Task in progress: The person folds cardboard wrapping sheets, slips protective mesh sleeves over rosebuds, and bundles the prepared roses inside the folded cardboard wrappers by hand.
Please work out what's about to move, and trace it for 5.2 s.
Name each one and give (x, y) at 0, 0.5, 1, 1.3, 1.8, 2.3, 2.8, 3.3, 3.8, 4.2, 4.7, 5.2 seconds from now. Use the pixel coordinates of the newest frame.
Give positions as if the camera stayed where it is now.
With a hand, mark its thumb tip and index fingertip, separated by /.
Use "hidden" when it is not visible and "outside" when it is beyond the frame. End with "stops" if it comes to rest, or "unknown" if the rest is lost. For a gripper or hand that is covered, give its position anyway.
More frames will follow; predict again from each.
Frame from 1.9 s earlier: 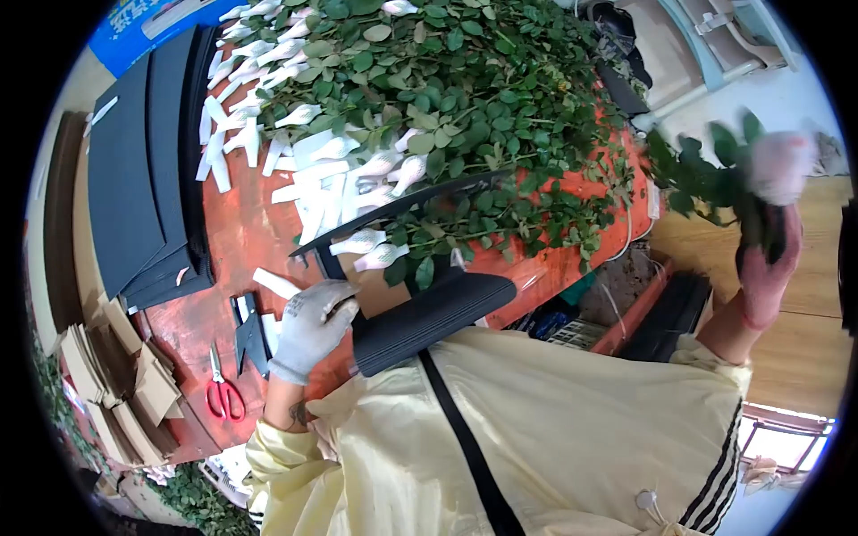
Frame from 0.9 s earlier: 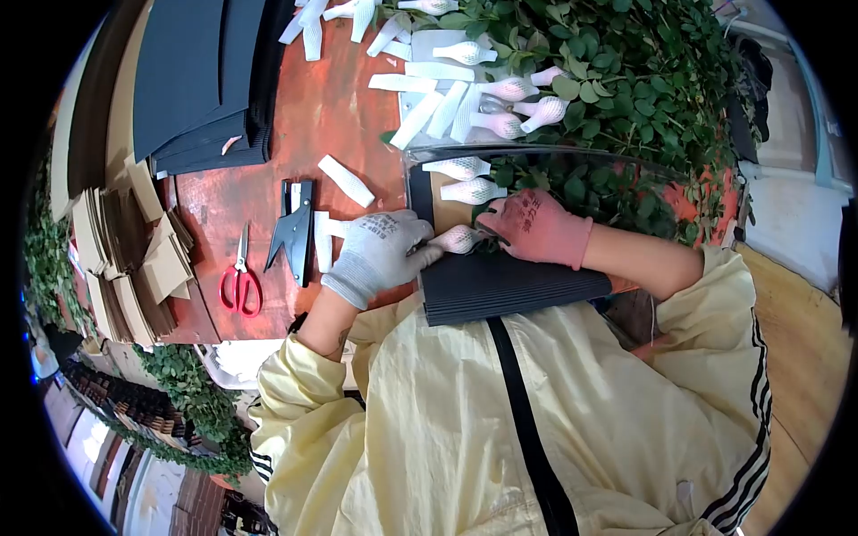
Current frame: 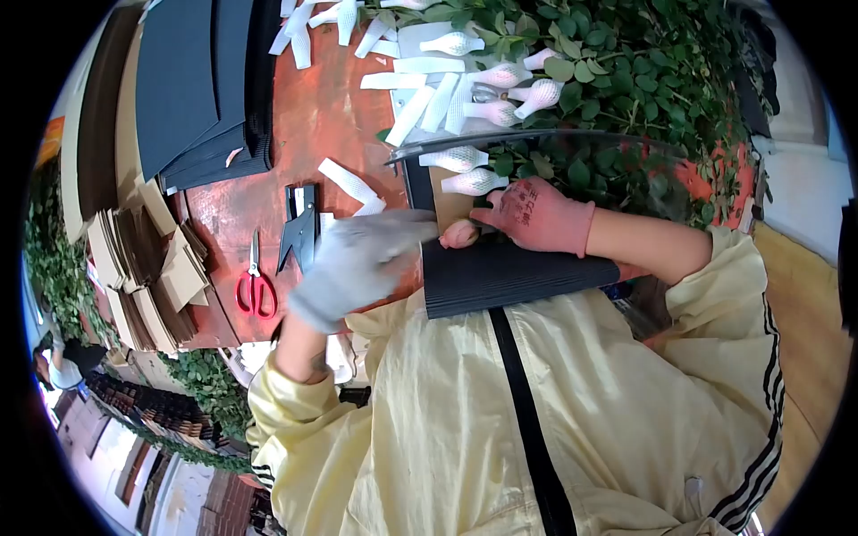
pink rose with leafy stem: (475, 233) (474, 234) (473, 235) (473, 235) (473, 235) (470, 232) (466, 231) (469, 230) (466, 233) (491, 225) stops
pink rose with leafy stem: (496, 182) (489, 200) (470, 209) (470, 209) (463, 207) (470, 205) (502, 192) (516, 193) (524, 194) (594, 195) (833, 352) (781, 464)
pink rose with leafy stem: (483, 158) (478, 177) (462, 176) stops
white mesh sleeve: (472, 182) (466, 205) (451, 211) (449, 210) (346, 196) (339, 149) stops
white mesh sleeve: (456, 159) (452, 180) (436, 180) stops
left hand: (406, 246)/(423, 231) (457, 256)/(468, 245) (449, 253)/(455, 236) (433, 222)/(423, 207) (319, 225)/(324, 214) (450, 264)/(465, 246) (438, 264)/(456, 250) (439, 263)/(454, 246) (417, 238)/(416, 223) (477, 229)/(478, 192) (483, 236)/(485, 196) (477, 228)/(481, 190)
right hand: (506, 226)/(481, 211) (506, 215)/(491, 179) (496, 215)/(481, 198) (492, 211)/(477, 194) (493, 205)/(473, 189) (497, 215)/(475, 190) (496, 200)/(483, 184) (501, 197)/(482, 181) (525, 207)/(505, 173) (624, 234)/(629, 173) unknown

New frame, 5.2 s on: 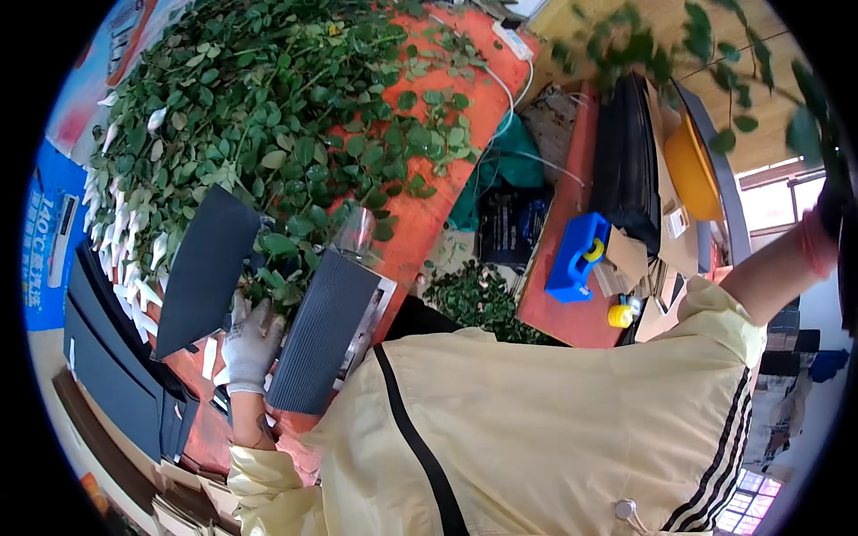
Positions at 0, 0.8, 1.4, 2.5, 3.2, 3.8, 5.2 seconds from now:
pink rose with leafy stem: (250, 306) (250, 306) (246, 309) (286, 306) (283, 308) outside hidden
white mesh sleeve: (243, 324) (243, 324) (241, 324) (276, 321) (212, 373) stops
folded black corrugated wrapper: (271, 297) (263, 300) (264, 306) (264, 306) (264, 306) (264, 306) (256, 311)
left hand: (278, 324)/(263, 302) (293, 364)/(277, 344) (249, 362)/(253, 339) (263, 349)/(257, 345) (254, 360)/(255, 346) (278, 332)/(271, 318) (275, 385)/(260, 366)

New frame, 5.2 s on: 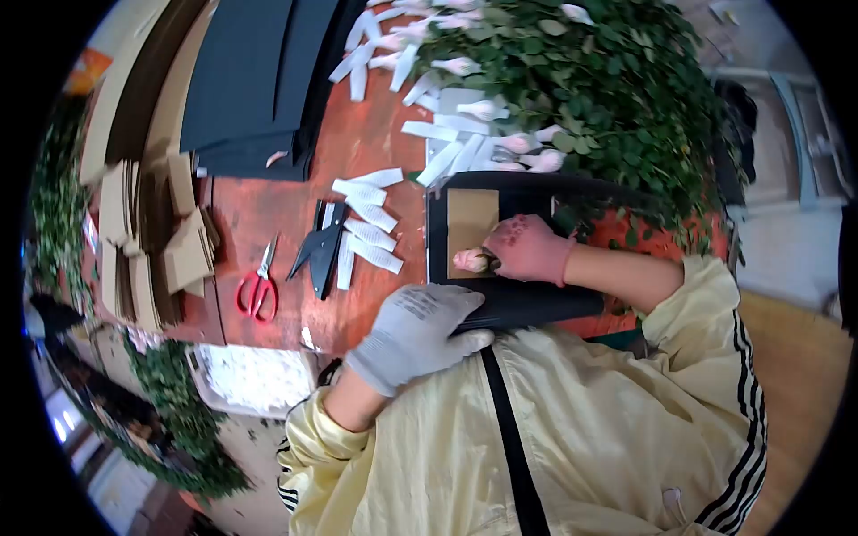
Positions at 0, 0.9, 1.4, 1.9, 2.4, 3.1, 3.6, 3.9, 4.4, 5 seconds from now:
pink rose with leafy stem: (485, 261) (519, 270) (588, 291) (624, 325) (627, 343) (644, 334) (781, 370) (754, 453) (593, 389) hidden
folded black corrugated wrapper: (507, 248) (526, 247) stops
left hand: (477, 325)/(470, 290) (477, 249)/(484, 213) (562, 307)/(568, 239) (657, 375)/(678, 337) (646, 405)/(674, 389) (598, 508)/(588, 458) (443, 340)/(432, 276) (456, 284)/(455, 236) (483, 302)/(479, 260) (485, 318)/(486, 299)
right hand: (503, 270)/(502, 251) (547, 275)/(535, 245) (603, 283)/(595, 246) (631, 343)/(651, 305) (633, 351)/(656, 322) (658, 350)/(691, 322) (793, 380)/(802, 367) (763, 494)/(773, 486) (601, 399)/(625, 390) (563, 376)/(561, 369)

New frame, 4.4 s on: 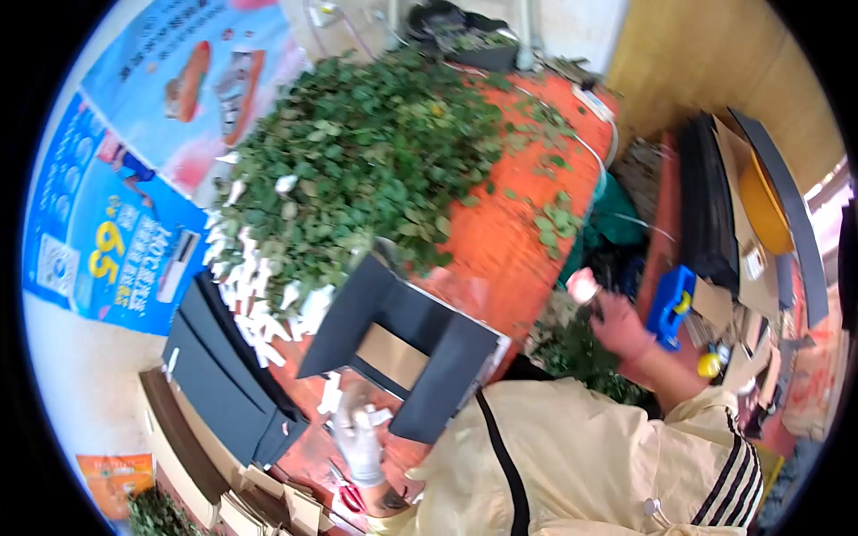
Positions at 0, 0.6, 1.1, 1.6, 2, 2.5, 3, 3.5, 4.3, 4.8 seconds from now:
folded black corrugated wrapper: (405, 343) (397, 338) (387, 339) stops
large bunch of sleeved roses: hidden hidden hidden (278, 232) (271, 222) (256, 129) outside (197, 11) (295, 221) hidden
left hand: (364, 407)/(359, 386) (417, 396)/(411, 386) (419, 392)/(412, 384) (412, 396)/(406, 387) (406, 392)/(408, 392) (415, 396)/(408, 385) (415, 392)/(408, 382) (415, 392)/(409, 382) (362, 426)/(355, 406) (267, 302)/(251, 277)
right hand: (593, 318)/(599, 289) (561, 338)/(563, 330) (312, 223)/(300, 225) (291, 227)/(267, 215) (282, 210)/(263, 202) (257, 105)/(247, 106) outside (168, 7)/outside (323, 182)/(312, 171) (359, 160)/(357, 154)

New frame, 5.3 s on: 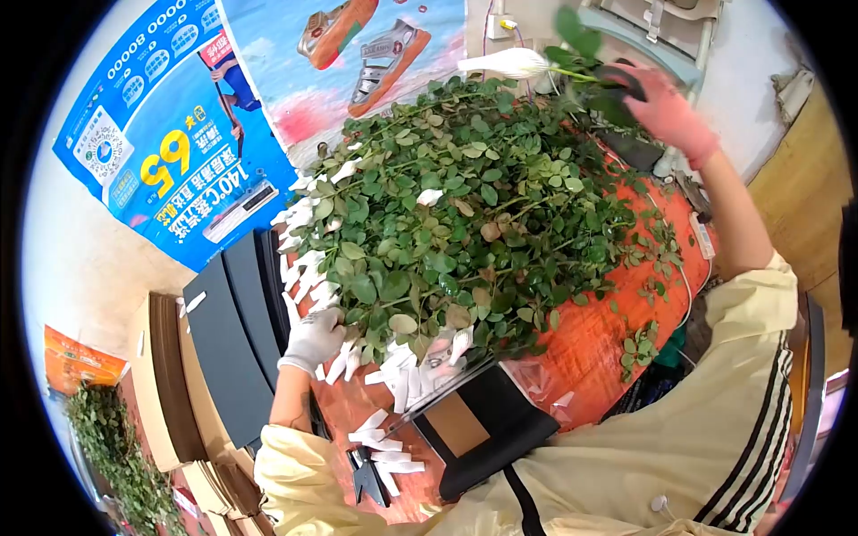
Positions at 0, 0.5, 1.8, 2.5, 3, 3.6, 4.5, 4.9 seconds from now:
small bunch of sleeved roses: (576, 72) (367, 341) (350, 288) (367, 249) (727, 19) (614, 329) (679, 390) (601, 447)
left hand: (342, 325)/(340, 318) (330, 337)/(339, 324) (287, 295)/(314, 294) (280, 302)/(316, 267) (390, 347)/(372, 313) (617, 503)/(654, 453) (677, 496)/(737, 437) (632, 529)/(628, 504)
right hand: (626, 105)/(599, 74) (404, 344)/(374, 314) (382, 268)/(356, 256) (406, 249)/(382, 227) (683, 57)/(676, 26) (598, 370)/(597, 326) (568, 416)/(553, 396) (536, 422)/(521, 403)

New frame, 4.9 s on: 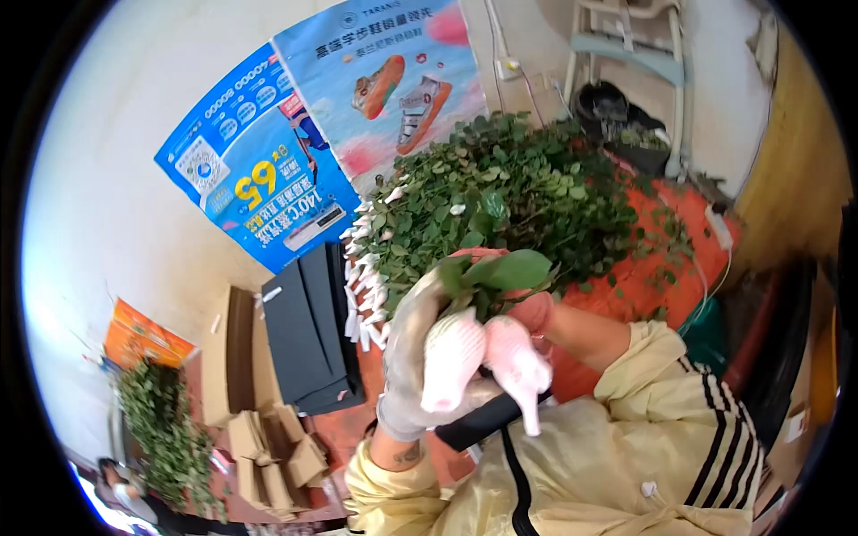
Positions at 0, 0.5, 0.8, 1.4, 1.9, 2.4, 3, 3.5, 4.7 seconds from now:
folded black corrugated wrapper: (483, 409) (483, 409) (483, 409) (483, 409) (477, 370) (472, 375) stops
small bunch of sleeved roses: (489, 301) (451, 278) (460, 266) (496, 234) (591, 64) (480, 370) (478, 360) stops
left hand: (515, 378)/(456, 286) (498, 344)/(441, 295) (516, 339)/(372, 274) (487, 343)/(349, 270) (450, 432)/(445, 403) (425, 436)/(428, 415) (437, 384)/(437, 369) (455, 404)/(449, 388) (451, 404)/(448, 396)
right hand: (470, 310)/(448, 282) (437, 306)/(421, 259) (438, 295)/(424, 250) (508, 197)/(488, 184) (585, 211)/(574, 190) (511, 367)/(500, 346) (534, 341)/(513, 328) (524, 344)/(514, 330) (481, 387)/(481, 384)

